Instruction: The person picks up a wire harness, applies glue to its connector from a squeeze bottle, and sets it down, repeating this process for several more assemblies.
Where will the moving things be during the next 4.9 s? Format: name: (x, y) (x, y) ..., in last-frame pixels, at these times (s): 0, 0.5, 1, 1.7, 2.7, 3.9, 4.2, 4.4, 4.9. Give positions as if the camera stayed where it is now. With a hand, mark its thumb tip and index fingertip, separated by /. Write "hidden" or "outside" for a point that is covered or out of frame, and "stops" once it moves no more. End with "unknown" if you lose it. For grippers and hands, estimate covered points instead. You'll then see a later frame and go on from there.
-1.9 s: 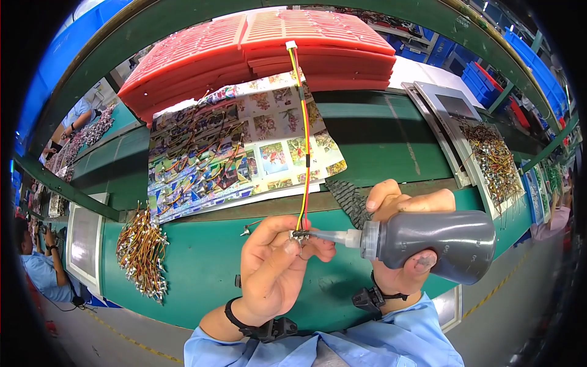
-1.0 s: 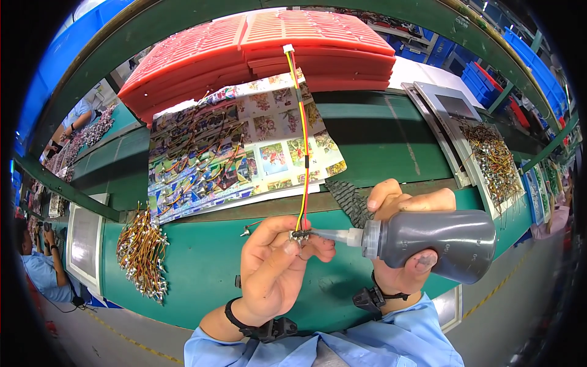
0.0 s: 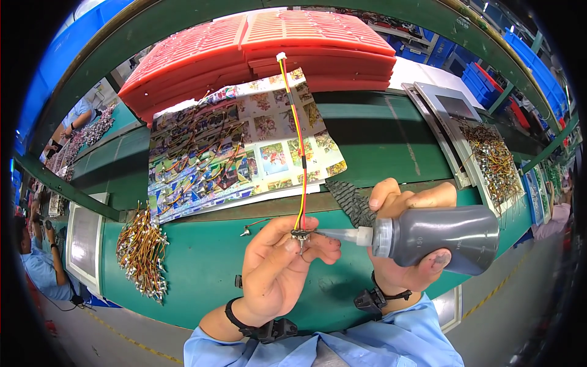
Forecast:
dark glue squeeze bottle: (436, 238) (439, 217) (409, 265) (406, 268) (409, 262) (431, 262) (464, 245) (447, 239) (430, 227)
red-yellow wire harness: (302, 147) (296, 151) (276, 151) hidden (277, 152) (285, 150) (243, 195) (234, 171) (230, 135)
right hand: (441, 266)/(416, 197) (473, 258)/(427, 173) (372, 319)/(428, 216) (358, 317)/(418, 220) (383, 305)/(428, 207) (433, 311)/(458, 207) (481, 274)/(467, 194) (458, 254)/(446, 200) (434, 226)/(422, 199)

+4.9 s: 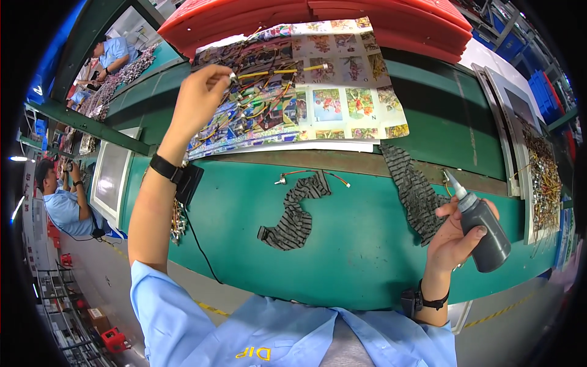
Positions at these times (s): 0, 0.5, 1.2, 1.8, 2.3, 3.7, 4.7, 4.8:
dark glue squeeze bottle: (482, 231) (474, 222) (472, 220) (468, 212) (468, 223) (441, 248) (415, 224) (416, 228)
red-yellow wire harness: (278, 72) (266, 61) hidden hidden hidden hidden hidden hidden
red-yellow wire harness: (316, 172) (316, 172) (316, 172) (316, 172) (316, 172) (316, 172) (297, 182) (306, 184)
left hand: (226, 82)/(227, 73) (229, 71)/(227, 67) (218, 71)/(215, 68) (260, 310)/(255, 303) (298, 312)/(299, 308) (273, 246)/(270, 243) (297, 206)/(304, 198) (306, 214)/(314, 206)
right hand: (488, 232)/(482, 195) (475, 217)/(471, 190) (476, 218)/(470, 191) (473, 207)/(445, 204) (474, 217)/(448, 208) (461, 252)/(429, 223) (422, 221)/(396, 206) (424, 228)/(398, 208)

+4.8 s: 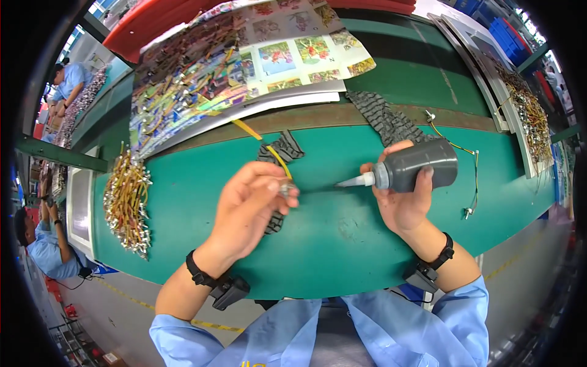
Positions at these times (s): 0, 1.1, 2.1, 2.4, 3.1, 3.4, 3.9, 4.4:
dark glue squeeze bottle: (415, 167) (402, 177) (415, 220) (414, 223) (418, 223) stops
red-yellow wire harness: (263, 142) (347, 174) (309, 170) stops
left hand: (270, 180)/(280, 169) (324, 223)/(342, 209) (317, 229)/(321, 208) (317, 232)/(321, 211) (317, 234)/(321, 213) (316, 233)/(322, 214) stops
right hand: (425, 162)/(385, 150) (422, 188)/(375, 157) (408, 288)/(400, 194) (404, 289)/(398, 197) (409, 289)/(400, 197) stops

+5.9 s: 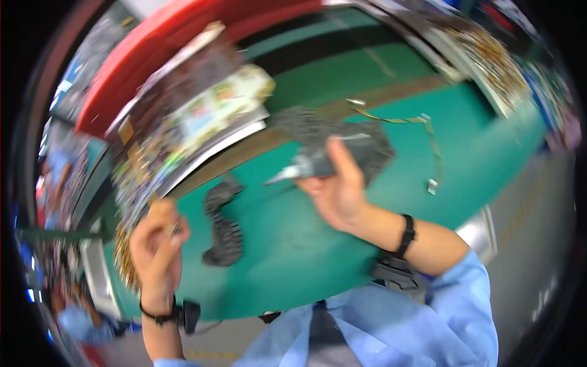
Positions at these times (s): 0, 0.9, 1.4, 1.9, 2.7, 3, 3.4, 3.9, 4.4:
dark glue squeeze bottle: (332, 158) (332, 154) (315, 141) (305, 129) (324, 140) (300, 167) (242, 232) (248, 224) (337, 195)
red-yellow wire harness: (151, 188) (145, 108) hidden hidden hidden hidden hidden hidden hidden
red-yellow wire harness: (436, 152) (436, 152) (436, 152) (436, 152) (396, 196) (160, 257) (205, 235) (215, 231) (240, 205)
left hand: (176, 241)/(171, 219) (124, 126)/(126, 119) (104, 114)/(107, 100) (430, 185)/(431, 172) (366, 270)/(370, 252) (186, 271)/(184, 261) (223, 263)/(224, 254) (237, 264)/(232, 254) (252, 265)/(246, 257)
right hand: (336, 137)/(307, 154) (337, 133)/(306, 152) (305, 129)/(291, 150) (294, 114)/(282, 148) (313, 121)/(302, 147) (277, 168)/(280, 171) (228, 260)/(227, 234) (233, 251)/(236, 234) (345, 220)/(307, 168)

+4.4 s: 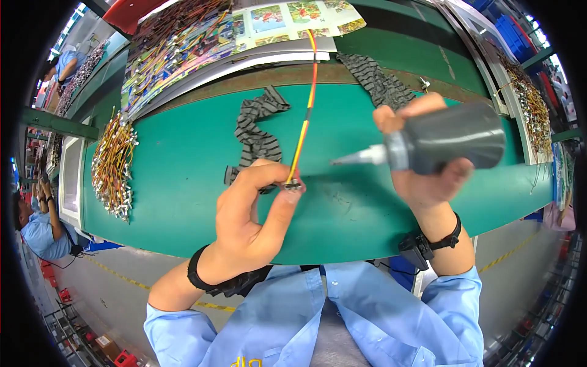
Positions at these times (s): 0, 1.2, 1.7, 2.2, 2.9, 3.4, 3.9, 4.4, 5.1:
dark glue squeeze bottle: (442, 139) (421, 170) (422, 170) (421, 171) (423, 171) (422, 168) (426, 168) (429, 169) (435, 114)
red-yellow wire harness: (309, 112) (313, 109) (309, 111) (308, 110) (308, 112) (308, 111) (307, 112) (309, 113) (359, 96)
left hand: (287, 192)/(286, 179) (317, 182)/(312, 160) (316, 184)/(311, 161) (313, 182)/(308, 160) (318, 185)/(312, 162) (318, 183)/(311, 159) (316, 183)/(311, 159) (318, 183)/(311, 162) (278, 154)/(285, 136)
right hand: (456, 163)/(407, 105) (416, 247)/(405, 131) (424, 246)/(406, 135) (419, 247)/(405, 136) (418, 243)/(408, 139) (416, 236)/(405, 141) (420, 238)/(405, 139) (421, 237)/(407, 143) (468, 112)/(417, 117)

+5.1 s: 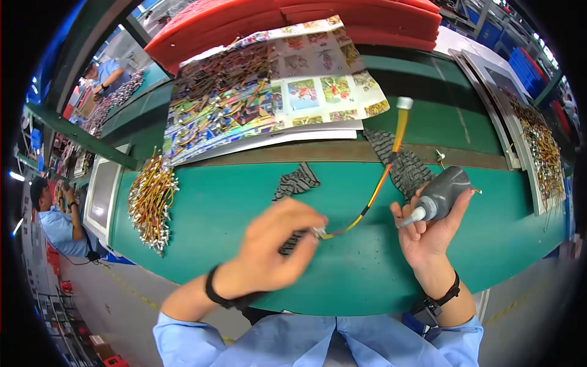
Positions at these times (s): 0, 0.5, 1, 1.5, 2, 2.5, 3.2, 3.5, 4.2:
dark glue squeeze bottle: (442, 195) (430, 191) (430, 190) (505, 201) (529, 236) (516, 221) (406, 232) (424, 227) (422, 252)
red-yellow wire harness: (376, 193) (238, 54) (246, 55) hidden hidden hidden hidden hidden hidden
red-yellow wire harness: (444, 166) (444, 166) (444, 166) (444, 166) (449, 174) (458, 161) (328, 206) (338, 208) (331, 211)
left hand: (310, 232)/(317, 222) (206, 56)/(210, 48) (219, 60)/(223, 57) (354, 72)/(360, 69) (429, 150)/(437, 151) (425, 189)/(425, 182) (344, 251)/(343, 241) (340, 254)/(337, 242) (338, 255)/(339, 239)
right hand: (472, 189)/(426, 198) (458, 181)/(419, 198) (457, 181)/(417, 195) (529, 212)/(501, 189) (541, 244)/(528, 226) (533, 227)/(506, 201) (409, 267)/(388, 200) (433, 266)/(408, 195) (400, 307)/(412, 229)

